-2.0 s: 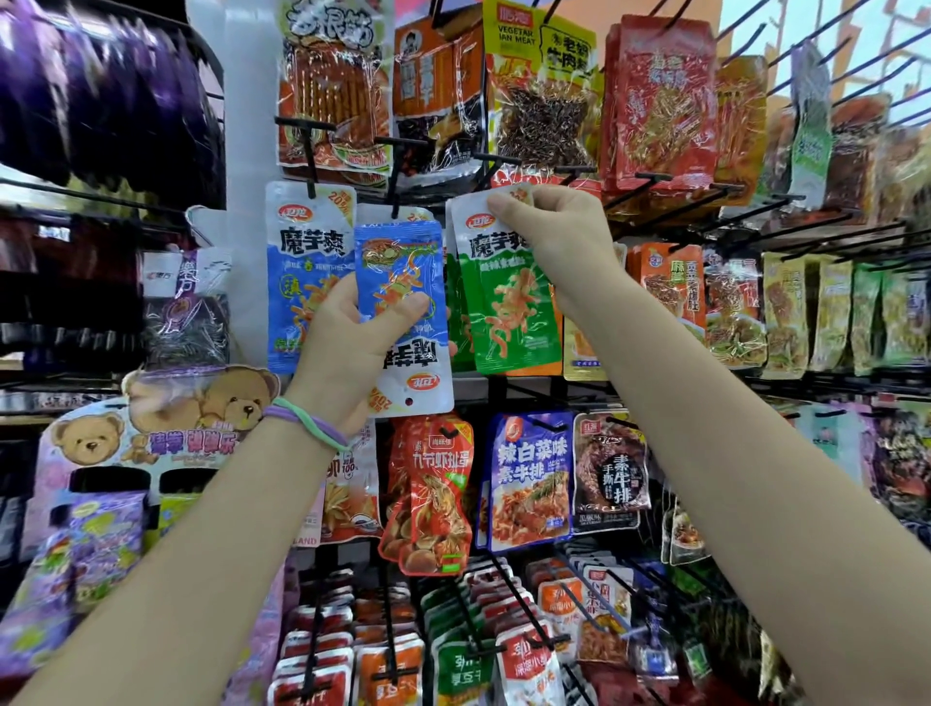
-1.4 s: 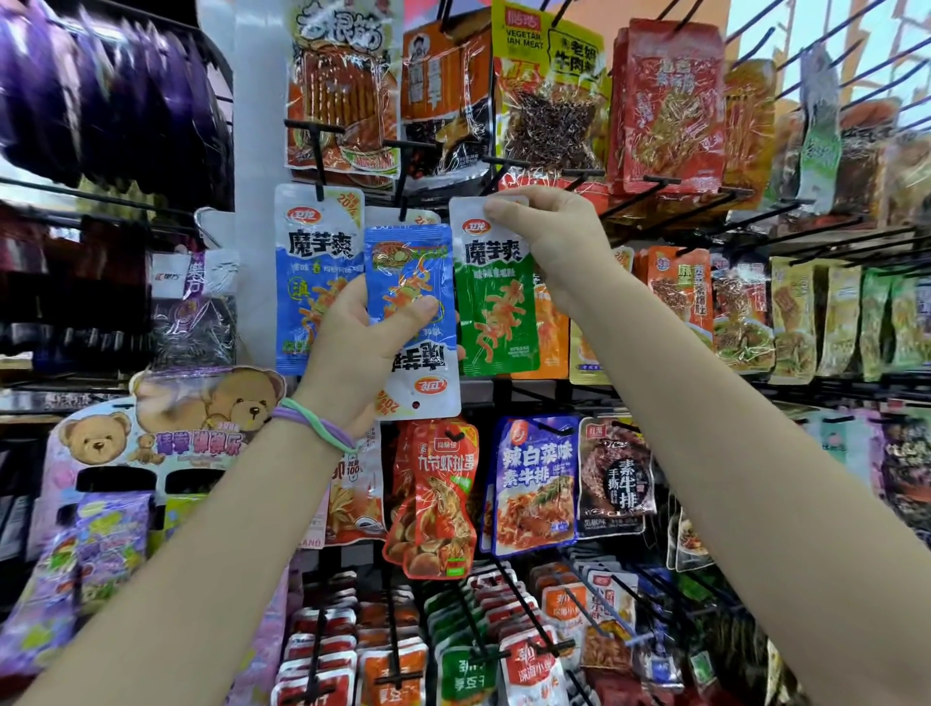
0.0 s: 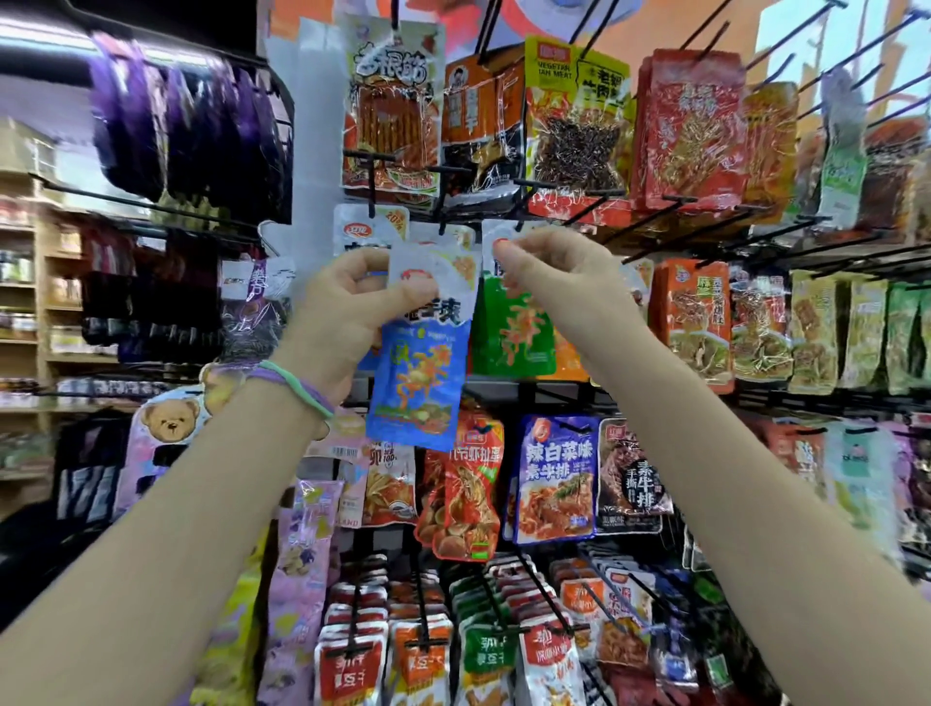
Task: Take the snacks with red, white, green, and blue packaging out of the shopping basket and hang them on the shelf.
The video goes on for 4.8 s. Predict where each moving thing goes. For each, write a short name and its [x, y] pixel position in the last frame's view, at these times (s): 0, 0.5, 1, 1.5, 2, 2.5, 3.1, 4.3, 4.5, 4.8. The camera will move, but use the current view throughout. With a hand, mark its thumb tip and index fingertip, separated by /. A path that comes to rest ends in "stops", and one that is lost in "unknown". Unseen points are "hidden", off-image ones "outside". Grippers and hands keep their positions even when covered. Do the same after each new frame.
blue and white snack packet: [423, 346] [376, 292] [370, 282] [370, 278] [366, 284] [367, 287] [366, 301] hidden hidden hidden
left hand: [441, 286]/[413, 264] [365, 218]/[366, 240] [361, 202]/[361, 225] [359, 198]/[357, 231] [362, 189]/[364, 213] [360, 197]/[361, 215] [370, 272]/[366, 282] outside outside outside
right hand: [499, 249]/[508, 257] [367, 197]/[396, 246] [378, 191]/[394, 230] [377, 189]/[390, 219] [380, 191]/[390, 233] [385, 197]/[391, 233] [387, 274]/[388, 249] outside outside outside

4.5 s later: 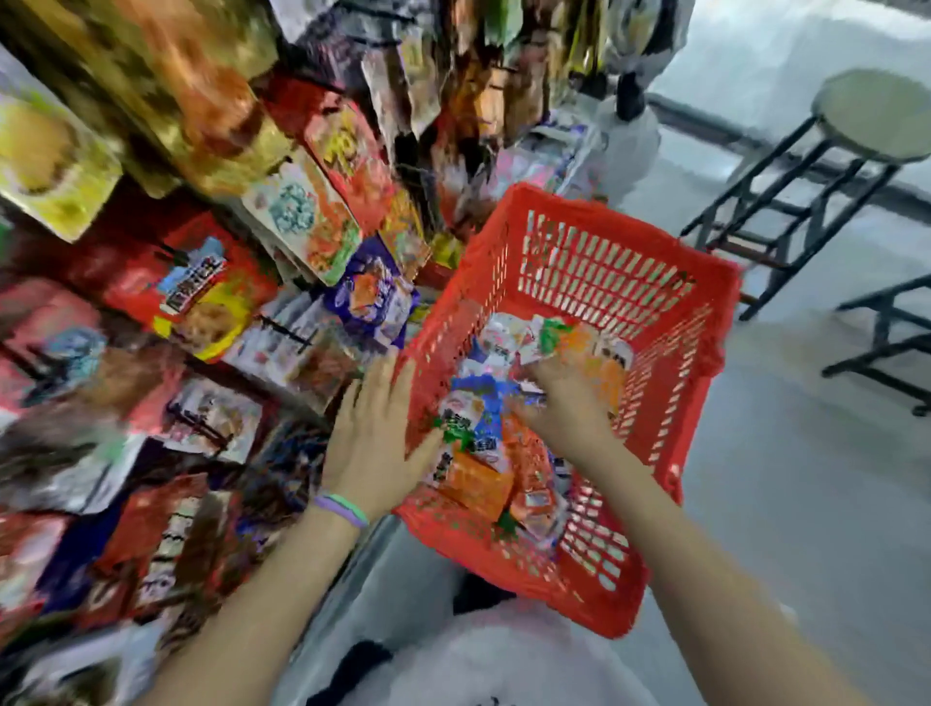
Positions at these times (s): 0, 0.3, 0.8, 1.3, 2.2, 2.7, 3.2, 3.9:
green and white snack packet: hidden [456, 411] [462, 406] [461, 466] [463, 447] [324, 335] hidden hidden
blue and white snack packet: hidden hidden hidden hidden [434, 454] [266, 294] hidden hidden
left hand: [437, 426]/[404, 367] [436, 426]/[403, 355] [428, 429]/[395, 365] [439, 509]/[384, 395] [434, 497]/[383, 396] [363, 319]/[398, 290] unknown
right hand: [512, 402]/[523, 382] [469, 409]/[494, 387] [474, 402]/[498, 367] [459, 471]/[466, 434] [450, 458]/[472, 420] [312, 340]/[341, 283] unknown

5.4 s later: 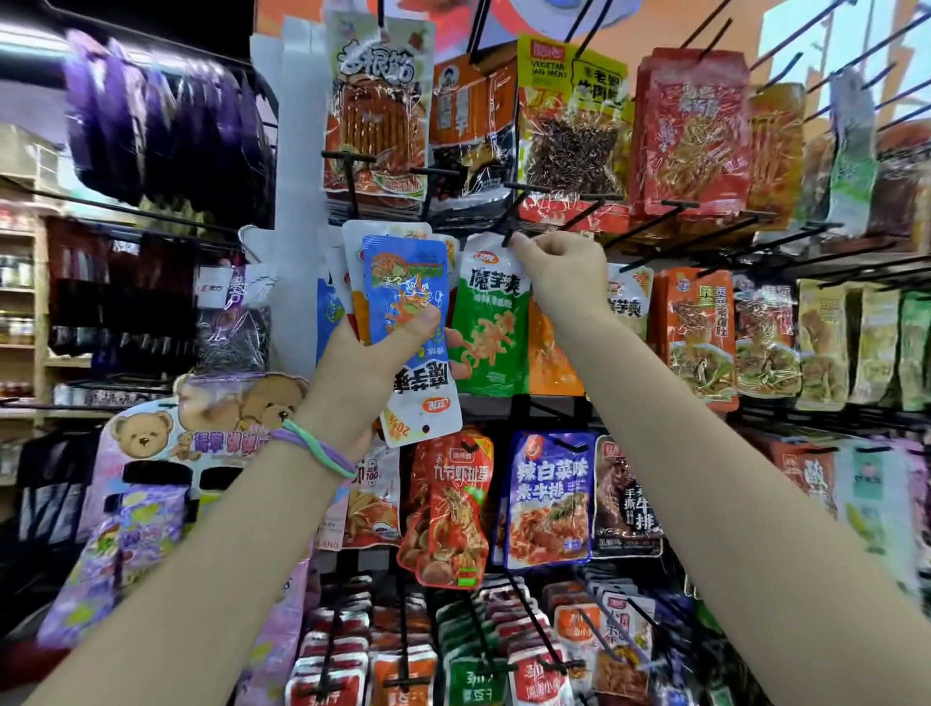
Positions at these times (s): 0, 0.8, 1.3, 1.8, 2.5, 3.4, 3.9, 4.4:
green and white snack packet: [492, 314] [479, 339] [467, 361] stops
blue and white snack packet: [412, 338] [456, 362] [521, 342] [454, 360] [324, 282] [333, 301] [331, 286] [328, 263]
orange and white snack packet: [356, 284] [402, 309] [394, 313] [319, 325] [245, 326] [242, 335] [320, 324] [577, 347]
left hand: [433, 310]/[437, 306] [458, 346]/[458, 327] [461, 336]/[430, 296] [347, 272]/[351, 313] [252, 295]/[285, 307] [251, 317]/[279, 327] unknown
right hand: [518, 231]/[521, 264] [455, 311]/[467, 303] [550, 312]/[596, 279] [431, 282]/[440, 288] [339, 196]/[355, 212] [365, 219]/[353, 226] [279, 257]/[349, 307] [566, 258]/[559, 297]

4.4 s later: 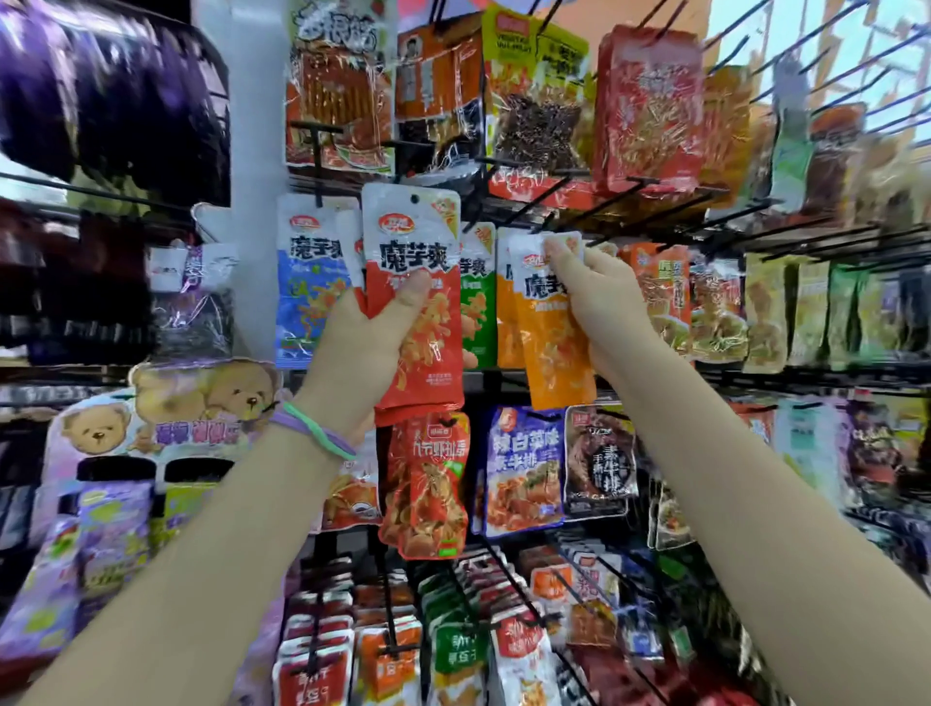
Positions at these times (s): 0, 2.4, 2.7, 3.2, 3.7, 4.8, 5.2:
orange and white snack packet: [553, 320] [535, 275] stops
red and white snack packet: [415, 296] [410, 270] [409, 274] [398, 283] hidden hidden hidden
red and white snack packet: [407, 413] [317, 359] [315, 364] [316, 347] [406, 282] [395, 291] [395, 291]
left hand: [445, 260]/[435, 289] [344, 287]/[319, 337] [345, 304]/[337, 351] [356, 287]/[334, 324] [399, 253]/[365, 223] [371, 305]/[359, 242] [361, 302]/[353, 253]
right hand: [542, 233]/[535, 272] [390, 183]/[420, 217] [390, 187]/[400, 216] [427, 193]/[425, 206] [411, 204]/[415, 229] [394, 279]/[403, 234] [410, 280]/[414, 243]

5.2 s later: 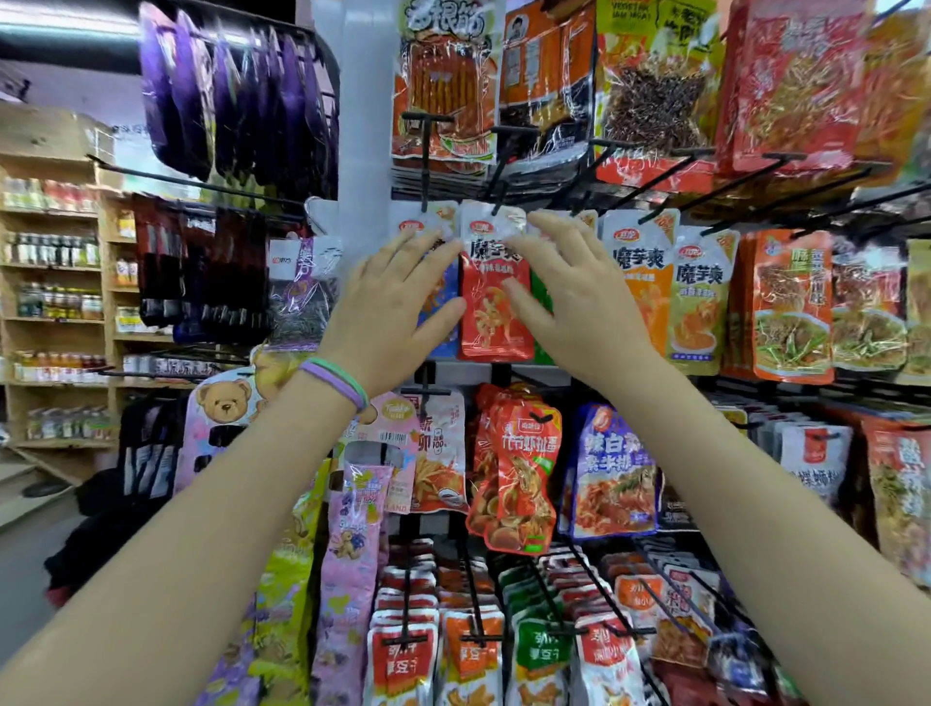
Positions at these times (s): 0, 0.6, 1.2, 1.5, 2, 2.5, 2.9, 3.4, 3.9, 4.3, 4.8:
left hand: [460, 295]/[451, 245] outside outside outside outside outside outside outside outside outside outside
right hand: [509, 274]/[513, 235] outside outside outside outside outside outside outside outside outside outside

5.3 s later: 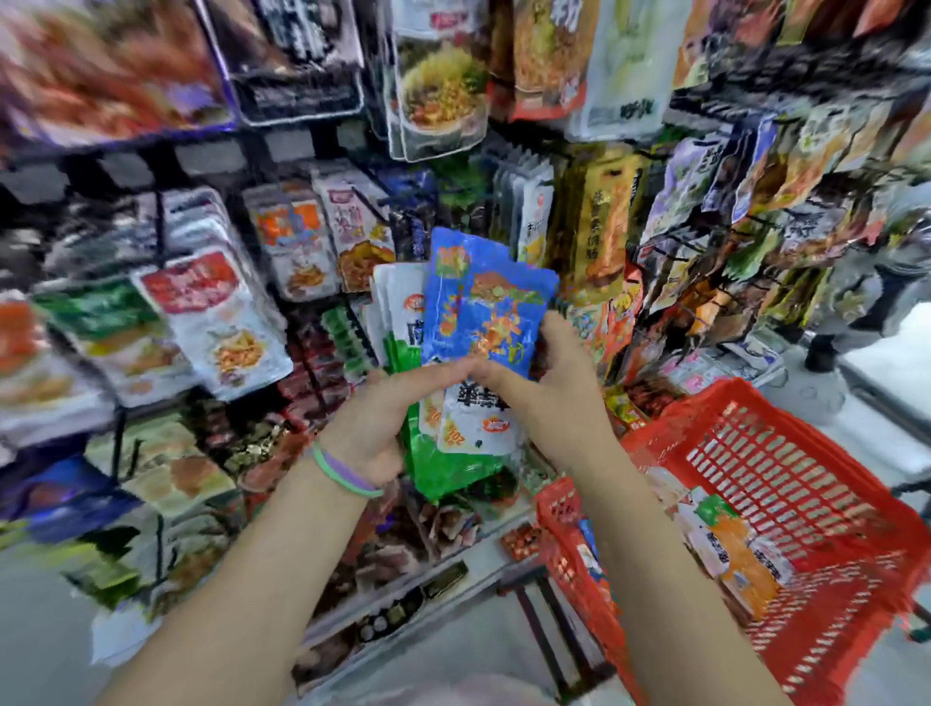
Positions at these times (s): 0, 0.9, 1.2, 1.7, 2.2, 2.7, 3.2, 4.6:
blue and white snack packet: [492, 357] outside outside outside hidden hidden hidden hidden
blue and white snack packet: [452, 284] outside hidden hidden hidden hidden hidden hidden
right hand: [473, 358]/[498, 324] outside unknown

